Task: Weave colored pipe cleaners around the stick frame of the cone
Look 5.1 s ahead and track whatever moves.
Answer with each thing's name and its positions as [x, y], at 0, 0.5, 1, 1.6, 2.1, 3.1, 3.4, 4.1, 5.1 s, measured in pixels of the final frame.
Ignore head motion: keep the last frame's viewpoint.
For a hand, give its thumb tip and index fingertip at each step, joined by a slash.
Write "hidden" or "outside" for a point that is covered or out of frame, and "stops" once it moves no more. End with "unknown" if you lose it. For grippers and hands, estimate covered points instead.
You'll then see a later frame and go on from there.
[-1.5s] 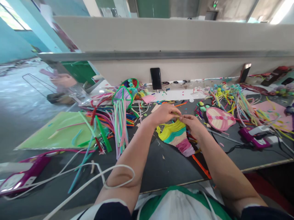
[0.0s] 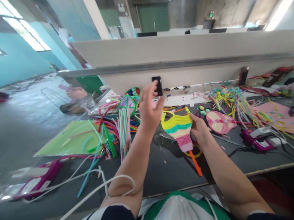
striped woven pipe cleaner cone with orange handle: [180, 130] [173, 128] [168, 129] [167, 130] [172, 136] [171, 148] [171, 147] [168, 150] [168, 149]
left hand: [166, 99]/[160, 87] [169, 119]/[168, 114] [162, 122]/[162, 114] [163, 123]/[162, 115] [168, 129]/[170, 121] [175, 120]/[176, 116] [170, 124]/[170, 127] [166, 127]/[167, 122] [171, 132]/[171, 130]
right hand: [189, 115]/[187, 116] [188, 115]/[186, 113] [181, 113]/[180, 113] [172, 113]/[170, 113] [178, 116]/[177, 117] [178, 130]/[180, 132] [177, 130]/[179, 131] [174, 132]/[175, 132] [176, 134]/[178, 134]

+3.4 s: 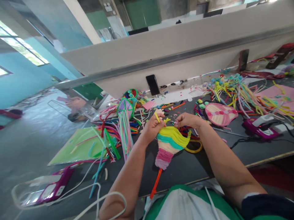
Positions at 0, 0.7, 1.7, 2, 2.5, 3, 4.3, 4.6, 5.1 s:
striped woven pipe cleaner cone with orange handle: [169, 145] [166, 148] [166, 148] [166, 148] stops
left hand: [165, 123]/[166, 126] [162, 126]/[163, 121] [168, 131]/[169, 128] [167, 131]/[170, 129] [167, 130]/[169, 130] [161, 128]/[161, 126] stops
right hand: [174, 127]/[177, 129] [171, 130]/[172, 130] [173, 132]/[175, 131] [174, 133]/[175, 132] [172, 133]/[174, 132] [170, 134]/[173, 133] [167, 136]/[167, 134] stops

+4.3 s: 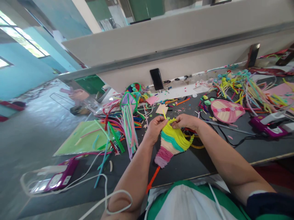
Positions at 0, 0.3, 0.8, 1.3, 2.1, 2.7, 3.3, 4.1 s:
striped woven pipe cleaner cone with orange handle: [170, 143] [171, 143] [170, 144] [172, 145] [171, 146] [169, 142] [170, 143] [171, 150]
left hand: [169, 121]/[167, 122] [168, 121]/[165, 119] [168, 121]/[165, 121] [169, 127]/[167, 123] [170, 126]/[168, 127] [167, 122]/[165, 125] [166, 123]/[165, 125] [171, 129]/[169, 133]
right hand: [173, 131]/[172, 129] [173, 130]/[173, 129] [173, 130]/[174, 130] [173, 129]/[174, 130] [172, 130]/[173, 130] [174, 119]/[172, 118] [172, 123]/[170, 125] [171, 121]/[171, 124]

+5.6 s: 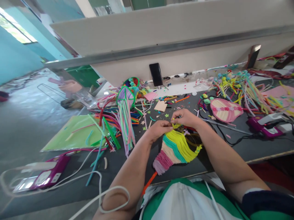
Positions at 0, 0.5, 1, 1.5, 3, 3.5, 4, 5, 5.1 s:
striped woven pipe cleaner cone with orange handle: [172, 151] [174, 147] [173, 144] [172, 143] [172, 146] [163, 126] [163, 124] [166, 127] [166, 127]
left hand: [175, 128]/[172, 131] [174, 124]/[172, 125] [173, 122]/[173, 121] [171, 123]/[171, 123] [171, 126]/[171, 127] [150, 110]/[150, 110] [142, 110]/[152, 106] [147, 111]/[154, 114] [146, 110]/[154, 114]
right hand: [172, 122]/[173, 122] [176, 120]/[178, 122] [175, 119]/[176, 121] [175, 124]/[171, 114] [175, 119]/[175, 121] [184, 99]/[178, 103] [172, 109]/[168, 107] [172, 108]/[169, 109] [173, 108]/[170, 109]

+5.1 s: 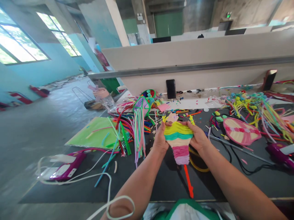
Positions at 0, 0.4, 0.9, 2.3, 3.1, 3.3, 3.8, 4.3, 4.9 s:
striped woven pipe cleaner cone with orange handle: [179, 141] [179, 138] [179, 140] [180, 145] [183, 142] [183, 143] [178, 132] [180, 130] [180, 128]
left hand: [162, 122]/[169, 126] [156, 120]/[170, 120] [160, 120]/[171, 122] [175, 128]/[174, 127] [169, 123]/[172, 127] [171, 125]/[173, 127] [168, 123]/[170, 123] [170, 125]/[171, 123] [175, 130]/[176, 126]
right hand: [187, 122]/[184, 123] [195, 117]/[185, 119] [193, 118]/[183, 120] [182, 131]/[181, 128] [193, 119]/[185, 120] [194, 119]/[185, 120] [193, 118]/[188, 121] [190, 122]/[192, 124] [189, 122]/[188, 122]

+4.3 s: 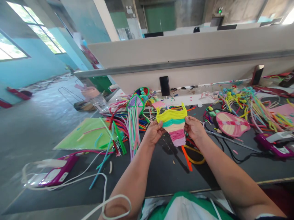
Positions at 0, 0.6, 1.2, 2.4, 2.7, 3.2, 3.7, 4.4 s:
striped woven pipe cleaner cone with orange handle: [174, 126] [175, 124] [171, 124] [174, 132] [174, 130] [172, 126] [172, 125] [170, 127]
left hand: [164, 122]/[166, 120] [169, 127]/[170, 123] [166, 127]/[167, 121] [161, 122]/[164, 119] [159, 120]/[166, 121] [164, 128]/[163, 118] [168, 129]/[164, 115] [155, 119]/[158, 114]
right hand: [184, 117]/[186, 120] [183, 117]/[182, 118] [178, 124]/[176, 121] [185, 117]/[184, 117] [186, 116]/[185, 116] [185, 117]/[183, 119] [178, 127]/[179, 126] [178, 128]/[177, 125]

